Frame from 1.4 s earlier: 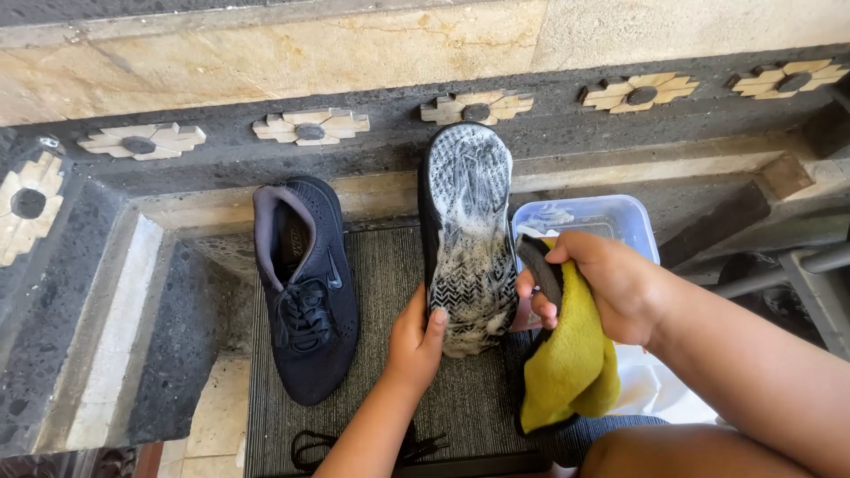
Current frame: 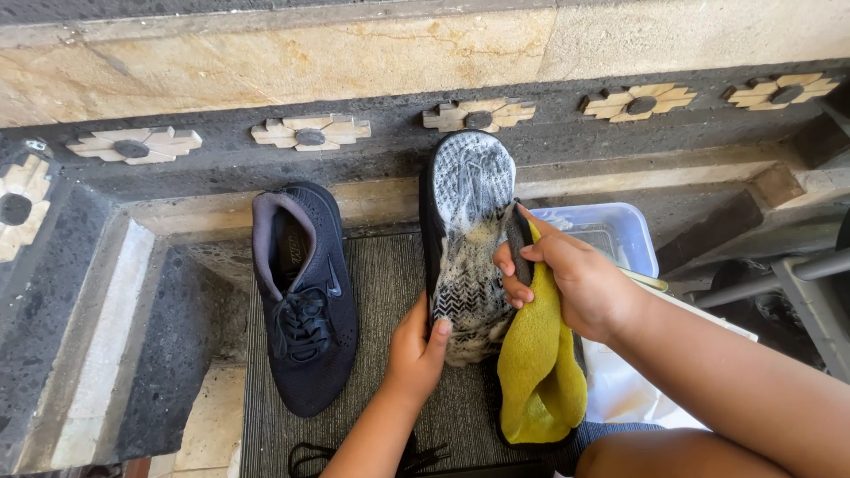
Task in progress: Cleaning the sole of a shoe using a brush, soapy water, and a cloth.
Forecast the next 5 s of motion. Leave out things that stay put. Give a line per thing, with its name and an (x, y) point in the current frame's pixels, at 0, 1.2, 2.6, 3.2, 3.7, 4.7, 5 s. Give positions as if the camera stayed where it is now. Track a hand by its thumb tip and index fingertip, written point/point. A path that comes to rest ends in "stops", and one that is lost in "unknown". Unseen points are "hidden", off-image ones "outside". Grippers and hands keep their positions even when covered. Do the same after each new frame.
yellow and grey cloth: (539, 345) (545, 313) (560, 356) (571, 357) (571, 358) (567, 378) (570, 381)
left hand: (445, 324)/(445, 282) (446, 324)/(446, 283) (437, 311)/(435, 281) (440, 312)/(438, 280) (441, 312)/(437, 282) (432, 309)/(432, 282) (431, 310)/(434, 281)
right hand: (528, 255)/(516, 200) (527, 209)/(548, 205) (557, 291)/(515, 278) (575, 280)/(528, 278) (576, 289)/(537, 281) (568, 331)/(516, 323) (590, 342)/(539, 330)

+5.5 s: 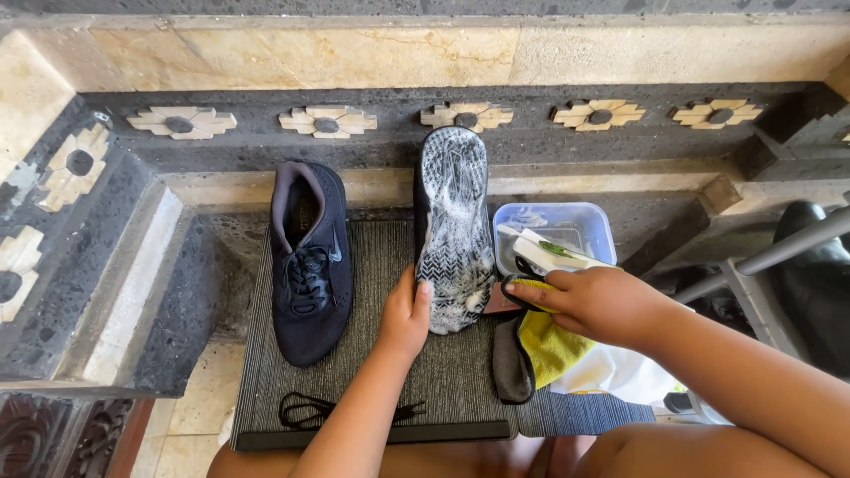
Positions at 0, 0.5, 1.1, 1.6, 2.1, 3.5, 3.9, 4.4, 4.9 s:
dark sneaker with soapy sole: (453, 228) (457, 227) (458, 239) stops
yellow and grey cloth: (542, 345) (543, 333) (537, 311) (538, 306) (520, 273) (524, 278) (525, 278) (520, 288) (521, 273)
right hand: (560, 311)/(511, 285) (554, 290)/(517, 252) (527, 236)/(513, 182) (523, 225)/(500, 176) (476, 186)/(443, 153) (479, 195)/(454, 152) (484, 202)/(458, 163) (472, 223)/(439, 193) (468, 190)/(442, 148)

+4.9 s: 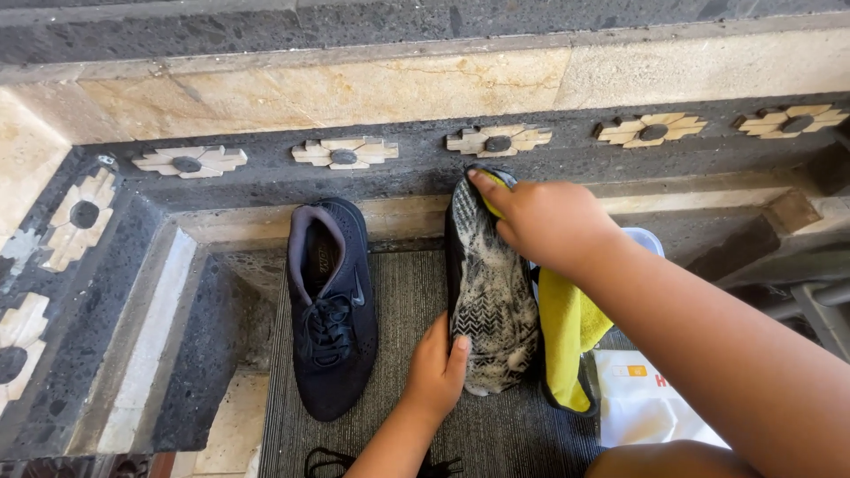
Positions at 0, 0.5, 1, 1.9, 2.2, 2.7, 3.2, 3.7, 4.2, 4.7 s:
yellow and grey cloth: (568, 316) (573, 325) (568, 342) (576, 323) (573, 325) (579, 309) (569, 324) (568, 326) (566, 319) (566, 319)
right hand: (505, 222)/(474, 174) (540, 249)/(510, 203) (514, 280)/(477, 259) (545, 241)/(507, 196) (516, 240)/(477, 210) (528, 208)/(488, 175) (513, 244)/(471, 221) (540, 252)/(526, 195) (539, 252)/(547, 175) (544, 246)/(534, 176)

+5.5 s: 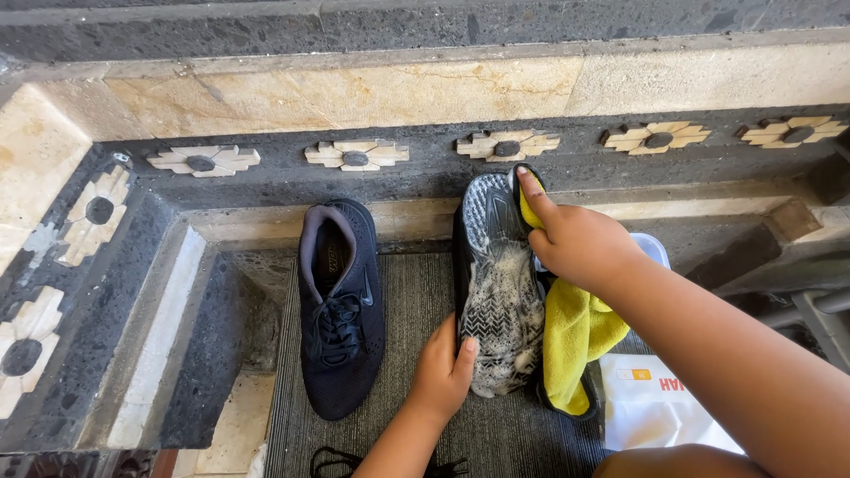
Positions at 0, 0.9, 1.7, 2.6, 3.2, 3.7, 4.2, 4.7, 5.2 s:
yellow and grey cloth: (575, 319) (575, 314) (572, 311) (573, 301) (570, 307) (567, 303) (565, 315) (566, 299) (566, 301)
right hand: (537, 231)/(524, 171) (530, 220)/(507, 171) (530, 214)/(498, 171) (560, 197)/(537, 168) (526, 204)/(499, 176) (517, 197)/(489, 177) (522, 216)/(507, 173) (526, 212)/(501, 170) (523, 210)/(489, 177)

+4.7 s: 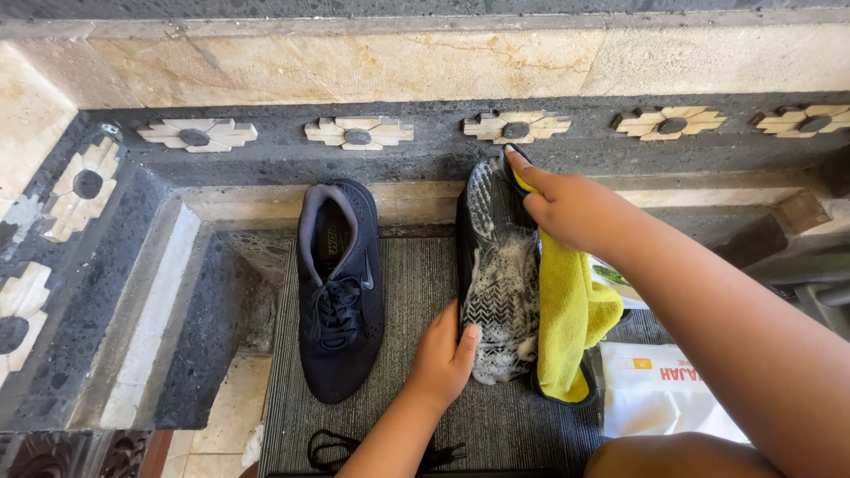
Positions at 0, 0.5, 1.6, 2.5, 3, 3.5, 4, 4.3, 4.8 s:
yellow and grey cloth: (571, 287) (572, 289) (577, 294) (584, 299) (652, 390) (631, 411) (635, 404) (633, 403) (640, 403)
right hand: (534, 197)/(509, 152) (532, 194)/(497, 160) (563, 218)/(507, 175) (593, 210)/(586, 195) (636, 308)/(602, 270) (597, 327)/(579, 289) (615, 326)/(596, 293) (610, 328)/(588, 293) (625, 323)/(596, 286)

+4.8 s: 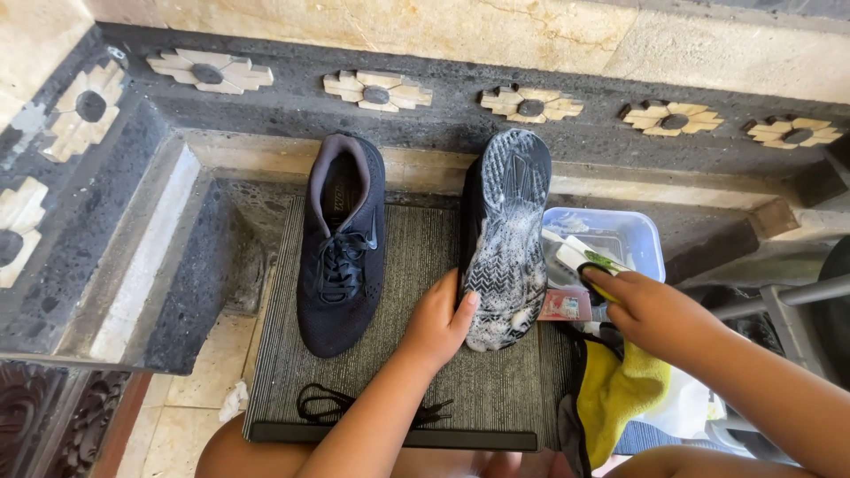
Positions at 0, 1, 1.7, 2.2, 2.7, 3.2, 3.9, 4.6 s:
yellow and grey cloth: (616, 378) (617, 386) (602, 346) (594, 327) (578, 323) (580, 290) (573, 285) (577, 278)
right hand: (610, 303)/(586, 269) (614, 314)/(585, 295) (581, 253)/(563, 227) (587, 201)/(574, 237) (568, 229)/(538, 238) (555, 192)/(536, 138) (527, 199)/(486, 171) (556, 181)/(527, 145)

